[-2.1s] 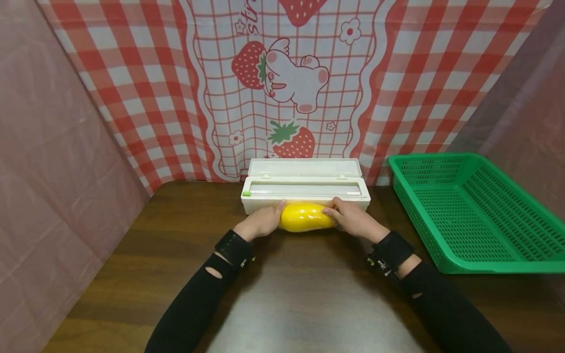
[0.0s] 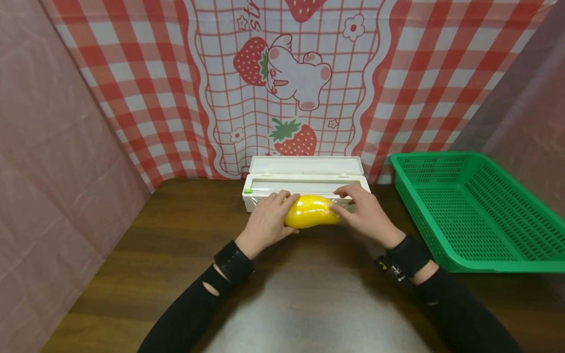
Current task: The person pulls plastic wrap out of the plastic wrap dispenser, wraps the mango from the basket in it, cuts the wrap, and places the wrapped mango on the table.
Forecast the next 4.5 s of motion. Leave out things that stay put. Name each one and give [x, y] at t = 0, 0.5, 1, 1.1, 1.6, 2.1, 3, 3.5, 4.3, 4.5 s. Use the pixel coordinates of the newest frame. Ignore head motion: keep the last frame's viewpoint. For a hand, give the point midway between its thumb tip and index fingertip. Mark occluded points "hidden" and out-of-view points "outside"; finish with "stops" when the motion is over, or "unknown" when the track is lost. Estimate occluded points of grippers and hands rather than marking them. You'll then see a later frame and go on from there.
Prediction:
right hand: [336, 202] [327, 213] [329, 212] [330, 213] [330, 214] [329, 215] [328, 219] [326, 218] stops

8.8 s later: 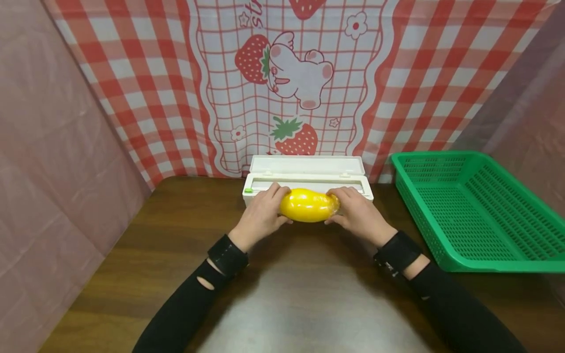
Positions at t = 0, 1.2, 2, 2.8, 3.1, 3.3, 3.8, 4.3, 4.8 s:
yellow mango: [308, 205] [311, 215] [310, 219] stops
clear plastic wrap sheet: [308, 199] [307, 204] [307, 209] [306, 212] [306, 213] [305, 213] [305, 215] [307, 214] [338, 220]
left hand: [297, 206] [296, 214] [296, 219] [295, 222] [295, 221] [295, 220] [295, 222] [295, 219] [274, 202]
right hand: [331, 209] [330, 213] [332, 219] [330, 220] [330, 221] [329, 221] [329, 223] [331, 220] [327, 206]

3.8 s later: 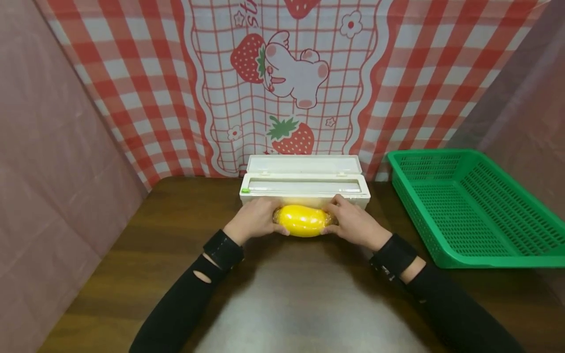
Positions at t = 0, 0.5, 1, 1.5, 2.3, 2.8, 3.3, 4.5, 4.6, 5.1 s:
yellow mango: [302, 221] [304, 220] [316, 214] stops
clear plastic wrap sheet: [302, 214] [304, 213] [335, 218] stops
left hand: [292, 221] [292, 218] [271, 202] [259, 190] [262, 190] [258, 191] stops
right hand: [326, 221] [328, 219] [323, 205] [292, 192] [258, 186] [247, 190] [245, 190] [251, 191] stops

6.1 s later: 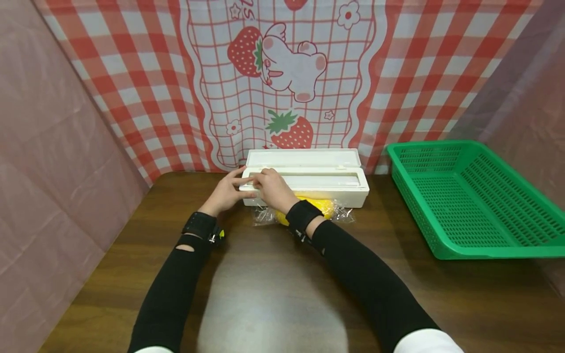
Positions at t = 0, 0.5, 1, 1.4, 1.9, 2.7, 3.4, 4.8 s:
right hand: [261, 184] [265, 185] [268, 186] [273, 186] [286, 186] [295, 186] [298, 186] [302, 187]

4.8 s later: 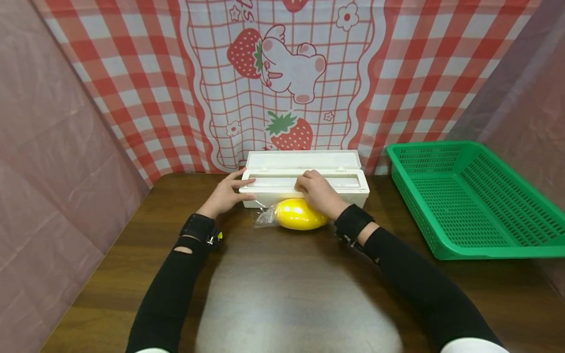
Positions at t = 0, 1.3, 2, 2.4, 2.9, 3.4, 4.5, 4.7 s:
right hand: [302, 188] [310, 189] [319, 189] [323, 189] [329, 189] [333, 189] [351, 189] [354, 189]

